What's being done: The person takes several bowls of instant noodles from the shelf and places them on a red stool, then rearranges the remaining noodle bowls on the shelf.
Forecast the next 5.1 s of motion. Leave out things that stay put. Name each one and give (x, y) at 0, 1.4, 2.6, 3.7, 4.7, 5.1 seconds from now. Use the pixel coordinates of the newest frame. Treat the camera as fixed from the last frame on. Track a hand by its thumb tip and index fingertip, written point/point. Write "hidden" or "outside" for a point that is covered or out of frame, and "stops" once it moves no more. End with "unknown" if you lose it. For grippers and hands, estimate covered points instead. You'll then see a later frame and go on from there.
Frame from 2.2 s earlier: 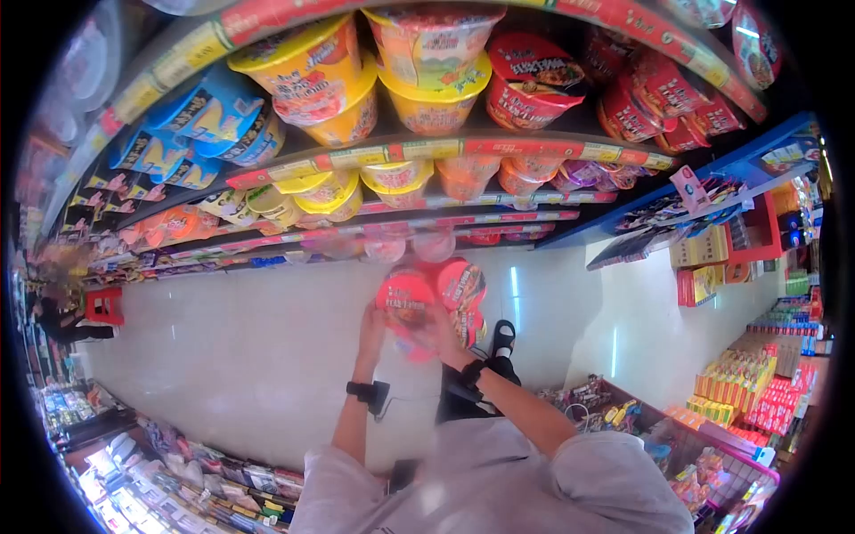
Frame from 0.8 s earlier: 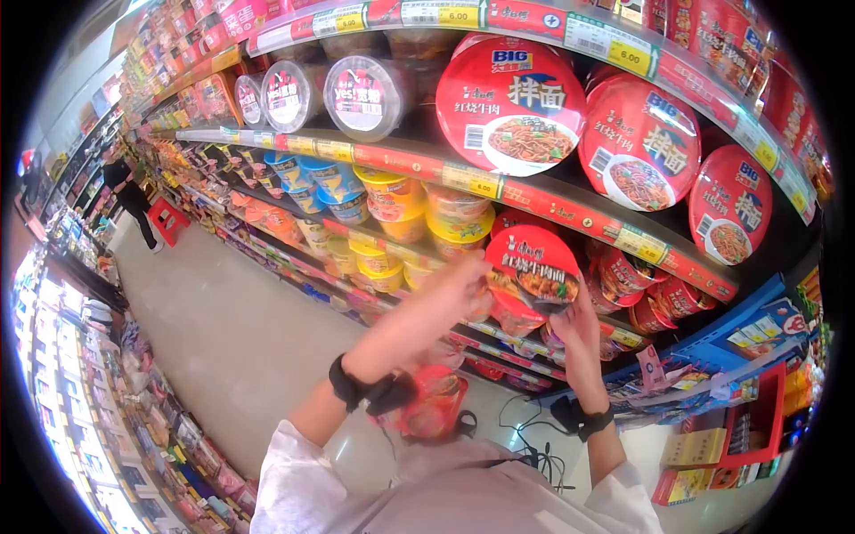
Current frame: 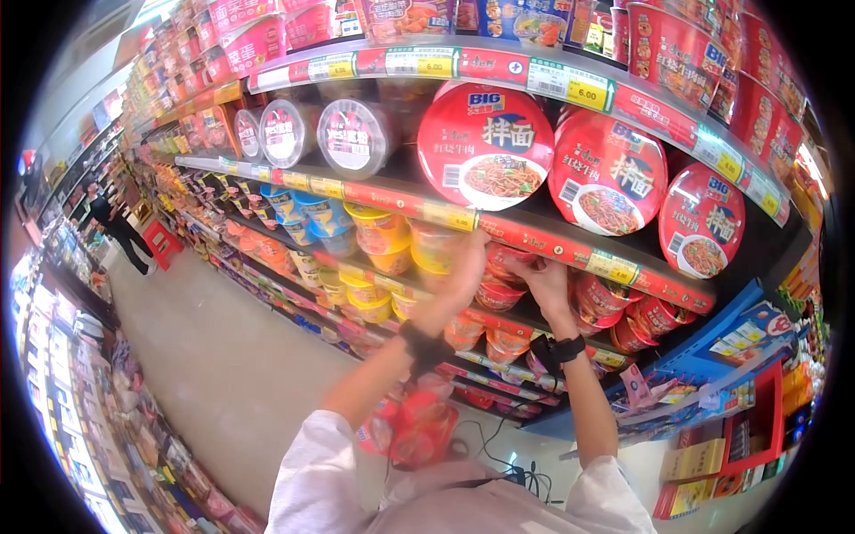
red instant noodle bowl: (508, 263) (481, 240) (481, 240) hidden hidden hidden
red instant noodle bowl: (425, 407) (425, 407) (416, 410) (509, 288) (510, 262) (508, 259)
left hand: (483, 238)/(488, 240) (353, 432)/(355, 424) (402, 423)/(395, 415) (460, 267)/(489, 261) (460, 225)/(481, 219) (380, 417)/(395, 403)
right hand: (511, 261)/(521, 247) (511, 428)/(516, 415) (435, 408)/(431, 399) (538, 324)/(552, 285) (520, 280)/(552, 240) (516, 408)/(519, 387)

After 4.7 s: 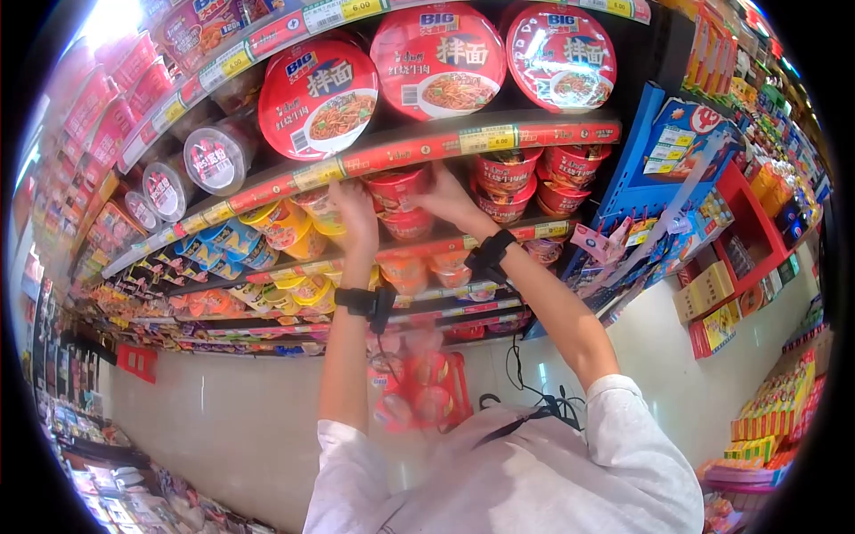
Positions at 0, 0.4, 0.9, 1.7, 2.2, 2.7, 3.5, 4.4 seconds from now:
left hand: (331, 178)/(353, 164) (360, 385)/(371, 368) (415, 517)/(420, 512) (422, 524)/(420, 519) (412, 523)/(410, 519) (401, 525)/(398, 521) outside/(402, 529) outside
right hand: (410, 196)/(424, 147) (483, 316)/(475, 295) (537, 392)/(533, 386) (550, 424)/(548, 417) (545, 430)/(542, 425) (532, 440)/(528, 437) (516, 412)/(518, 409) (513, 402)/(512, 399)

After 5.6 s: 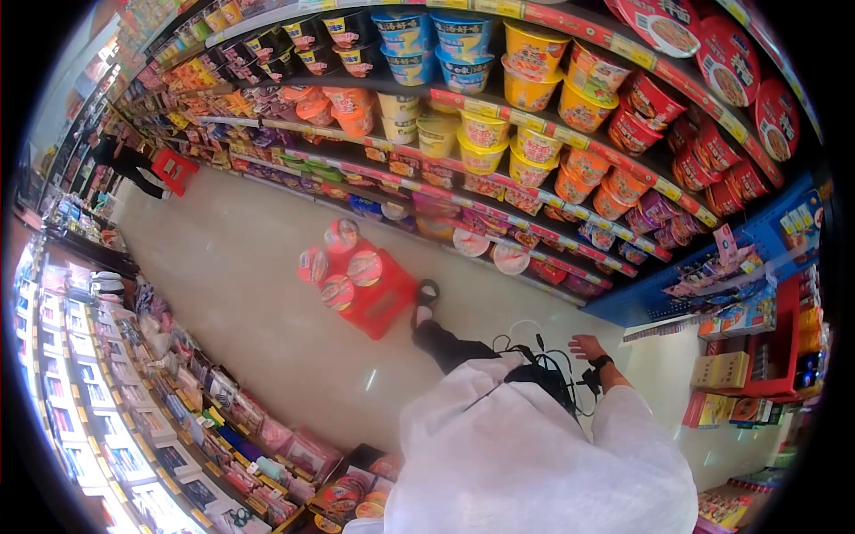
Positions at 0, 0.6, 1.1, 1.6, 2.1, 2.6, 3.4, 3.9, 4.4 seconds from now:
blue instant noodle bowl: (464, 36) (464, 36) (464, 36) (464, 36) (464, 36) (464, 36) (464, 39) (472, 42) (428, 62)
left hand: (399, 440)/(390, 434) (357, 365)/(348, 358) (340, 307)/(339, 291) (291, 282)/(298, 270) (282, 230)/(292, 225) (279, 147)/(289, 141) (425, 35)/(423, 25) (434, 30)/(437, 19) (393, 68)/(401, 48)
right hand: (574, 335)/(570, 337) (475, 238)/(470, 243) (495, 347)/(494, 347) (477, 420)/(475, 414) (457, 392)/(453, 389) (478, 292)/(476, 293) (477, 27)/(486, 30) (497, 32)/(493, 36) (447, 54)/(456, 56)

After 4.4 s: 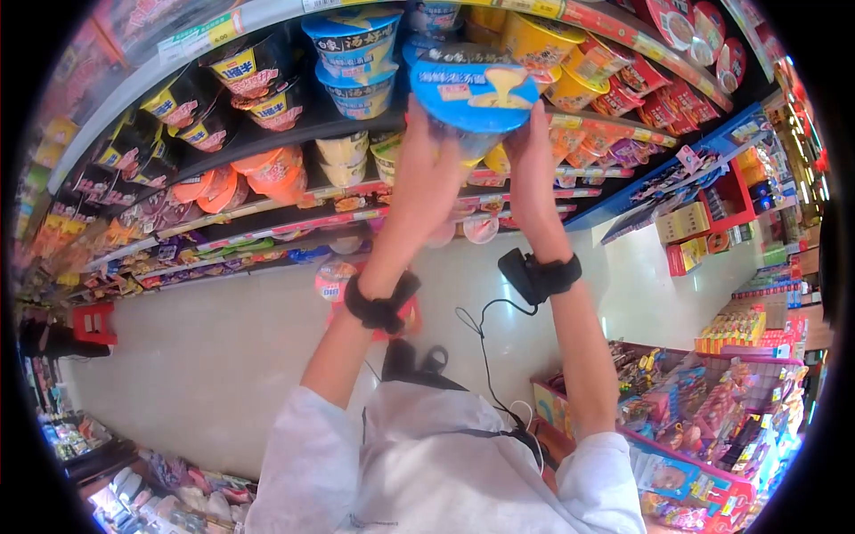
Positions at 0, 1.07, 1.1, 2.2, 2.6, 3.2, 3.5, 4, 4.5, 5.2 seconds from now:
blue instant noodle bowl: (473, 101) (388, 270) stops
blue instant noodle bowl: (353, 40) (353, 40) (353, 40) (353, 40) (353, 40) (352, 45) (346, 47) (346, 51) (300, 172) (320, 271)
left hand: (447, 131)/(433, 87) (379, 287)/(365, 268) (379, 287)/(364, 268) (347, 278)/(337, 257) (288, 220)/(285, 195) (298, 55)/(296, 46) (305, 39)/(312, 28) (295, 58)/(305, 41) (259, 218)/(255, 189) (314, 294)/(301, 278)
right hand: (544, 105)/(516, 89) (404, 264)/(407, 260) (403, 264)/(407, 261) (455, 278)/(464, 272) (543, 216)/(540, 208) (413, 22)/(414, 11) outside (377, 30)/(404, 17) (320, 186)/(352, 138) (329, 273)/(343, 254)

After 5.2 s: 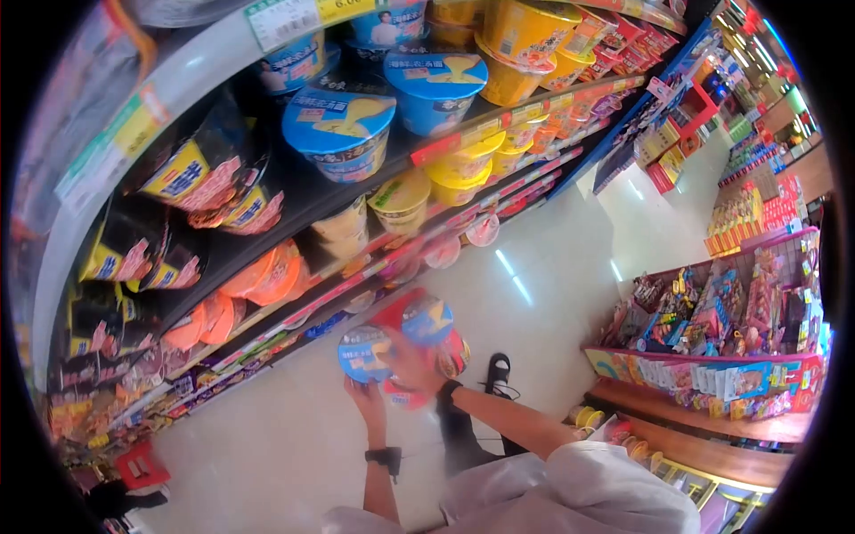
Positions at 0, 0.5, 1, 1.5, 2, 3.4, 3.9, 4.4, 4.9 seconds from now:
left hand: (372, 380)/(349, 369) (381, 371)/(362, 363) (380, 372)/(361, 362) (384, 372)/(364, 361) (375, 384)/(353, 377) (457, 91)/(418, 72) (405, 34)/(389, 39) (381, 63)/(359, 63) (390, 41)/(368, 46)
right hand: (382, 355)/(385, 328) (387, 351)/(390, 327) (385, 348)/(391, 330) (386, 352)/(392, 328) (438, 364)/(438, 345) (544, 87)/(532, 51) (404, 43)/(394, 39) (392, 45)/(383, 37) (398, 35)/(385, 33)

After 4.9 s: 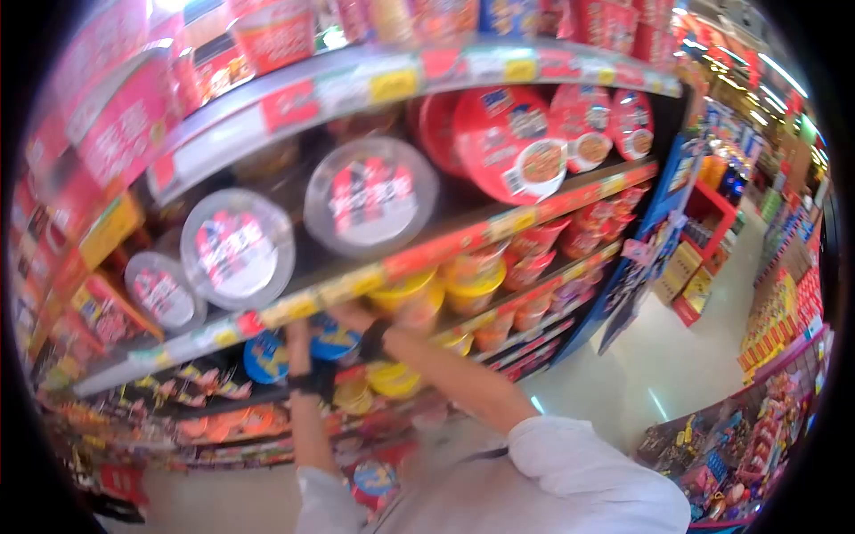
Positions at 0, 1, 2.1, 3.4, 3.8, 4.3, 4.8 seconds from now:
blue instant noodle bowl: hidden (305, 325) (375, 522) (389, 512) stops
left hand: (305, 300)/(301, 294) (300, 339)/(271, 314) outside/(350, 526) (380, 525)/(371, 516) (379, 522)/(371, 515) outside/(370, 525) (368, 457)/(363, 440)
right hand: (308, 298)/(312, 284) (325, 347)/(350, 296) (395, 531)/(404, 503) (403, 508)/(405, 497) (399, 504)/(399, 495) (451, 507)/(449, 501) (421, 445)/(413, 434)

